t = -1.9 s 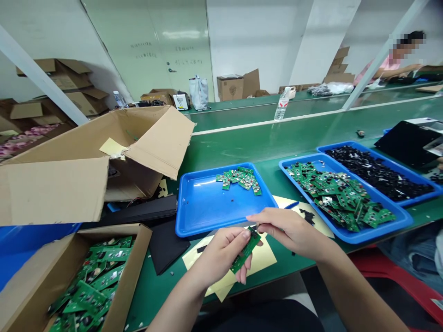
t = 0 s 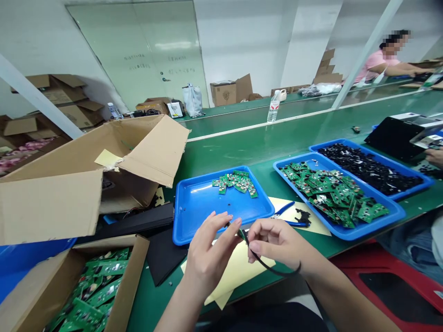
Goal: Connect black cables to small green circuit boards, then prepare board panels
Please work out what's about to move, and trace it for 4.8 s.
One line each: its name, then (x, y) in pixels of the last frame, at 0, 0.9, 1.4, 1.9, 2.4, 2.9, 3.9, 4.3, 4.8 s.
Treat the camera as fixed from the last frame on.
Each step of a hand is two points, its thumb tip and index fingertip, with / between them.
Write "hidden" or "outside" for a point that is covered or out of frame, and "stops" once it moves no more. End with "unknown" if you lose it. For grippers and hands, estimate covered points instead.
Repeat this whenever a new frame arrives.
small green circuit board: (235, 230) (242, 234) (241, 240) (243, 242) (241, 237) (243, 242) (236, 235) (241, 238) (241, 231)
black adhesive foam strip: (269, 267) (245, 241) (252, 229) (266, 225) (264, 220) (275, 226) (268, 266) (274, 265) (276, 252)
left hand: (233, 240)/(243, 224) (243, 242)/(251, 226) (241, 233)/(251, 244) (241, 238)/(251, 253) (238, 247)/(247, 223) (244, 255)/(250, 229) (233, 241)/(238, 231) (242, 250)/(242, 226) (234, 238)/(243, 229)
right hand: (250, 247)/(252, 248) (247, 232)/(247, 229) (258, 225)/(254, 233) (271, 216)/(264, 199) (257, 242)/(253, 236) (259, 245)/(253, 243) (251, 247)/(252, 268) (248, 247)/(257, 267) (254, 234)/(263, 256)

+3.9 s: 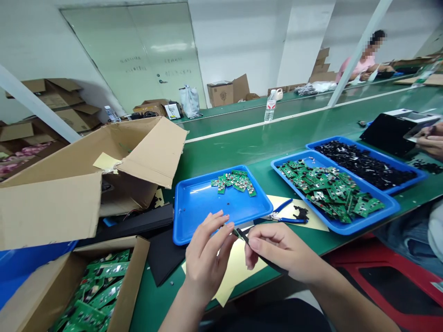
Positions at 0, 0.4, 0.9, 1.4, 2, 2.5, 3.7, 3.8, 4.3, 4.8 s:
small green circuit board: (234, 232) (239, 234) (239, 228) (240, 230) (243, 244) (249, 266) (257, 204) (277, 183) hidden hidden
small green circuit board: hidden hidden hidden hidden hidden hidden (219, 184) (219, 184) (218, 185) (226, 217)
black adhesive foam strip: (266, 260) (271, 259) (273, 246) (272, 251) (245, 254) hidden (274, 200) (292, 186) (316, 171) (239, 196)
left hand: (232, 238)/(236, 228) (240, 247)/(240, 223) (233, 235)/(241, 226) (241, 242)/(240, 220) (243, 244)/(246, 221) (245, 243)/(248, 237) (242, 198)/(241, 195) (234, 192)/(230, 187) (217, 187)/(221, 191) (228, 219)/(229, 218)
right hand: (249, 243)/(251, 263) (246, 243)/(255, 262) (252, 230)/(261, 251) (247, 238)/(257, 257) (244, 235)/(255, 250) (249, 244)/(258, 255) (263, 203)/(271, 200) (279, 189)/(287, 186) (305, 173)/(313, 168) (229, 205)/(234, 200)

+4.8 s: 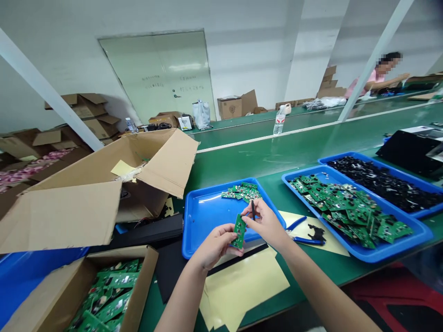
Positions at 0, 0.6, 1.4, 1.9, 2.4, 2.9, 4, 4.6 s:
small green circuit board: (239, 231) (216, 235) (219, 235) (219, 235) (226, 239) (226, 240) (227, 239) (227, 226)
black adhesive foam strip: (253, 209) (229, 232) (232, 225) (235, 225) (235, 232) (237, 234) (232, 224) (235, 218)
left hand: (241, 233)/(242, 233) (230, 228)/(229, 230) (232, 227)/(232, 225) (223, 223)/(228, 218) (231, 231)/(237, 223) (231, 229)/(237, 224) (232, 228)/(235, 239) (228, 226)/(236, 223)
right hand: (242, 218)/(247, 213) (232, 227)/(226, 228) (232, 228)/(234, 235) (239, 228)/(242, 235) (235, 234)/(240, 242) (236, 235)/(241, 244) (237, 225)/(232, 216) (243, 217)/(244, 213)

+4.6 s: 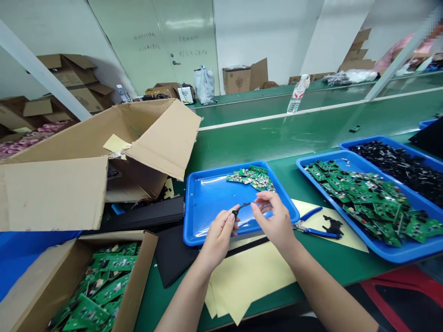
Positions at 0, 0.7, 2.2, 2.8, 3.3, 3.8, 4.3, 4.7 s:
small green circuit board: (234, 215) (238, 217) (239, 220) (236, 228) (239, 215) (239, 219) (232, 213) (238, 215)
black adhesive foam strip: (243, 206) (246, 207) (242, 220) (240, 212) hidden hidden hidden hidden
left hand: (235, 215)/(243, 211) (242, 223)/(243, 206) (242, 229)/(240, 208) (237, 217)/(244, 212) (242, 228)/(241, 213) (242, 227)/(244, 214) (234, 220)/(235, 206) (235, 221)/(241, 209)
right hand: (253, 206)/(253, 200) (247, 216)/(245, 220) (243, 221)/(248, 229) (248, 212)/(245, 216) (252, 211)/(248, 202) (249, 217)/(247, 219) (249, 214)/(249, 221) (242, 220)/(245, 225)

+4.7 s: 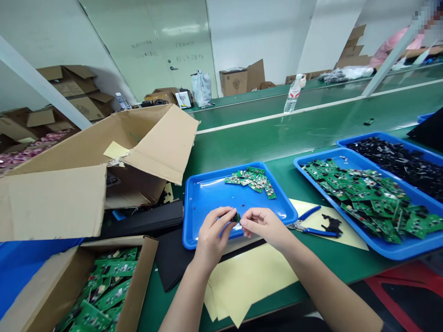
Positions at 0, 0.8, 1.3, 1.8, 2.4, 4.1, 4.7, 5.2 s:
small green circuit board: (235, 218) (238, 221) (238, 232) (238, 234) (275, 198) hidden hidden hidden
left hand: (233, 224)/(238, 212) (238, 229)/(240, 214) (241, 228)/(244, 218) (239, 222)/(246, 220) (242, 240)/(241, 228) unknown
right hand: (239, 222)/(243, 227) (241, 223)/(246, 231) (239, 221)/(244, 227) (241, 219)/(233, 218) (280, 182)/(275, 187) (350, 173)/(351, 166) (237, 279)/(225, 271) (228, 280)/(224, 280)

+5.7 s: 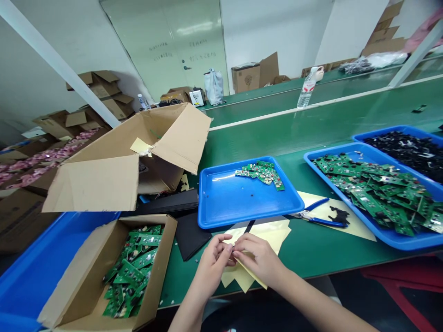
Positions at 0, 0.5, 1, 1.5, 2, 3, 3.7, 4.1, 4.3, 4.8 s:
small green circuit board: hidden hidden hidden hidden hidden hidden (251, 183) (245, 190) (247, 200) (234, 202)
black adhesive foam strip: (247, 230) (251, 229) (257, 230) (275, 226) outside (379, 230) (316, 214) (267, 197) (259, 203) (247, 190)
yellow backing sheet: (253, 247) (255, 246) (259, 247) (256, 256) (253, 246) (252, 241) stops
left hand: (233, 246)/(232, 240) (237, 246)/(233, 239) (239, 244)/(236, 239) (217, 249)/(223, 247) (217, 234)/(217, 233) (271, 182)/(263, 178) (238, 191)/(240, 193) (240, 202)/(241, 204) (251, 215)/(245, 209) (245, 202)/(237, 189)
right hand: (236, 252)/(233, 256) (237, 253)/(236, 260) (239, 250)/(239, 260) (334, 208)/(328, 211) outside (378, 225)/(361, 217) (308, 198)/(286, 191) (251, 185)/(246, 177) (249, 188)/(245, 185) (247, 197)/(242, 186)

